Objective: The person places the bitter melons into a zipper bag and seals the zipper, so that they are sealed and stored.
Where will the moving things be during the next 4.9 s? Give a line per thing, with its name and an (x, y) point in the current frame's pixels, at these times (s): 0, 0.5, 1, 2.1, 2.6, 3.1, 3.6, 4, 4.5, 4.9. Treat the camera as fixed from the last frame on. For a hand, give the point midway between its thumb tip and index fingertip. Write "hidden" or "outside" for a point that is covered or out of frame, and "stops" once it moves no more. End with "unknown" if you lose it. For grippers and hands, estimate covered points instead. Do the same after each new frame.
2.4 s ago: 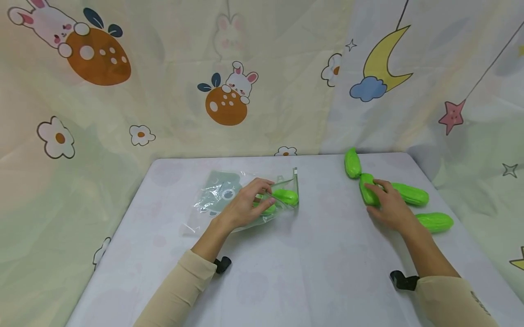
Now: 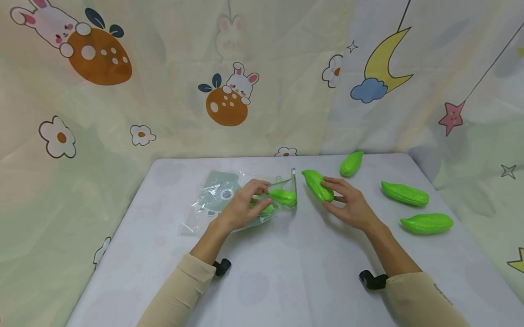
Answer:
green bitter melon: (318, 185) (310, 191) (304, 195) (292, 196) (287, 196) (283, 196) (282, 197) (281, 197) (275, 197) (275, 197)
right hand: (326, 195) (319, 200) (314, 202) (302, 201) (300, 201) (295, 198) (295, 199) (298, 199) (313, 193) (327, 194)

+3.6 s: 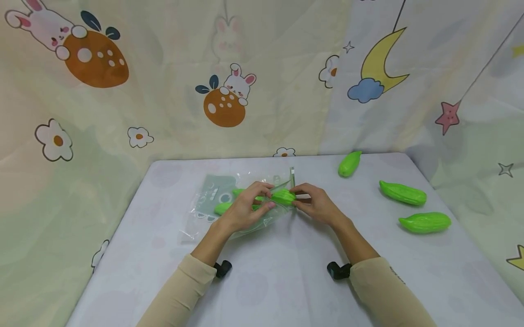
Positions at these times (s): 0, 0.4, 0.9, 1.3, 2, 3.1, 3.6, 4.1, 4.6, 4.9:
green bitter melon: (426, 223) (426, 223) (426, 223) (426, 223) (426, 223) (426, 223) (426, 223) (422, 226) (421, 227) (411, 226)
right hand: (294, 199) (297, 199) (311, 193) (326, 194) (349, 196) (387, 212) (403, 218) (411, 224) (418, 229) (409, 225)

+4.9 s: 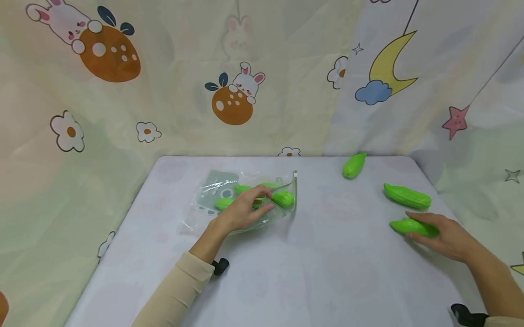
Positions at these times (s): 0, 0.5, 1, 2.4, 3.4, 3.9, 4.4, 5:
green bitter melon: (415, 228) (397, 225) (386, 216) (355, 200) (323, 190) (314, 193) (313, 194) (299, 195)
right hand: (413, 227) (401, 223) (390, 219) (359, 204) (332, 196) (323, 199) (322, 200) (310, 200)

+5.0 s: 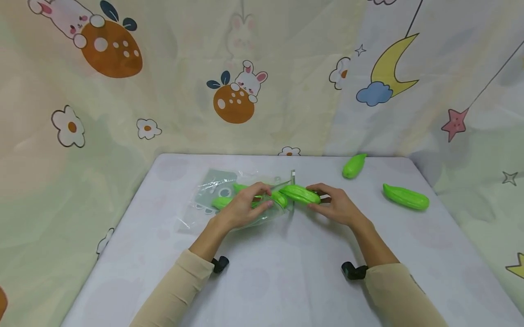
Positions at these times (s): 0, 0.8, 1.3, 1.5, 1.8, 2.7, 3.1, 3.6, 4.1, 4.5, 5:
green bitter melon: (300, 194) (288, 196) (285, 197) stops
right hand: (310, 200) (299, 202) (294, 202) (295, 203) (296, 204) (313, 196) (341, 193) (366, 193) (388, 195) (398, 200) (406, 206)

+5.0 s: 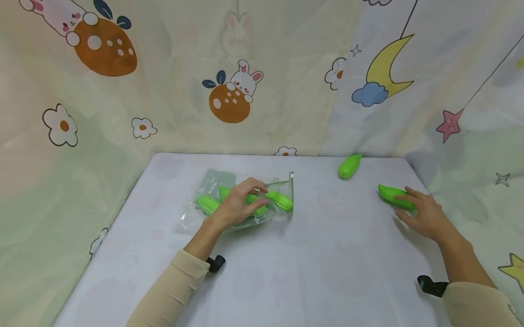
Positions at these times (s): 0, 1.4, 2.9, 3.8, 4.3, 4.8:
green bitter melon: (400, 197) (387, 203) (333, 189) (315, 193) (310, 197) (300, 199)
right hand: (401, 206) (390, 207) (337, 195) (320, 202) (315, 206) (308, 207)

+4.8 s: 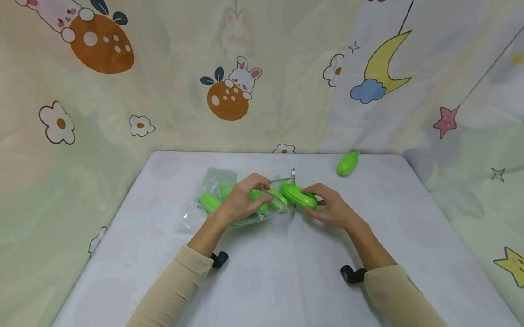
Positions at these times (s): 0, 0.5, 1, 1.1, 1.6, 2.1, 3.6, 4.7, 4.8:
green bitter melon: (299, 196) (288, 197) (287, 199) (285, 200) (282, 199) stops
right hand: (307, 204) (299, 205) (297, 206) (297, 206) (292, 206) (293, 204) (335, 171) (342, 169) (342, 170)

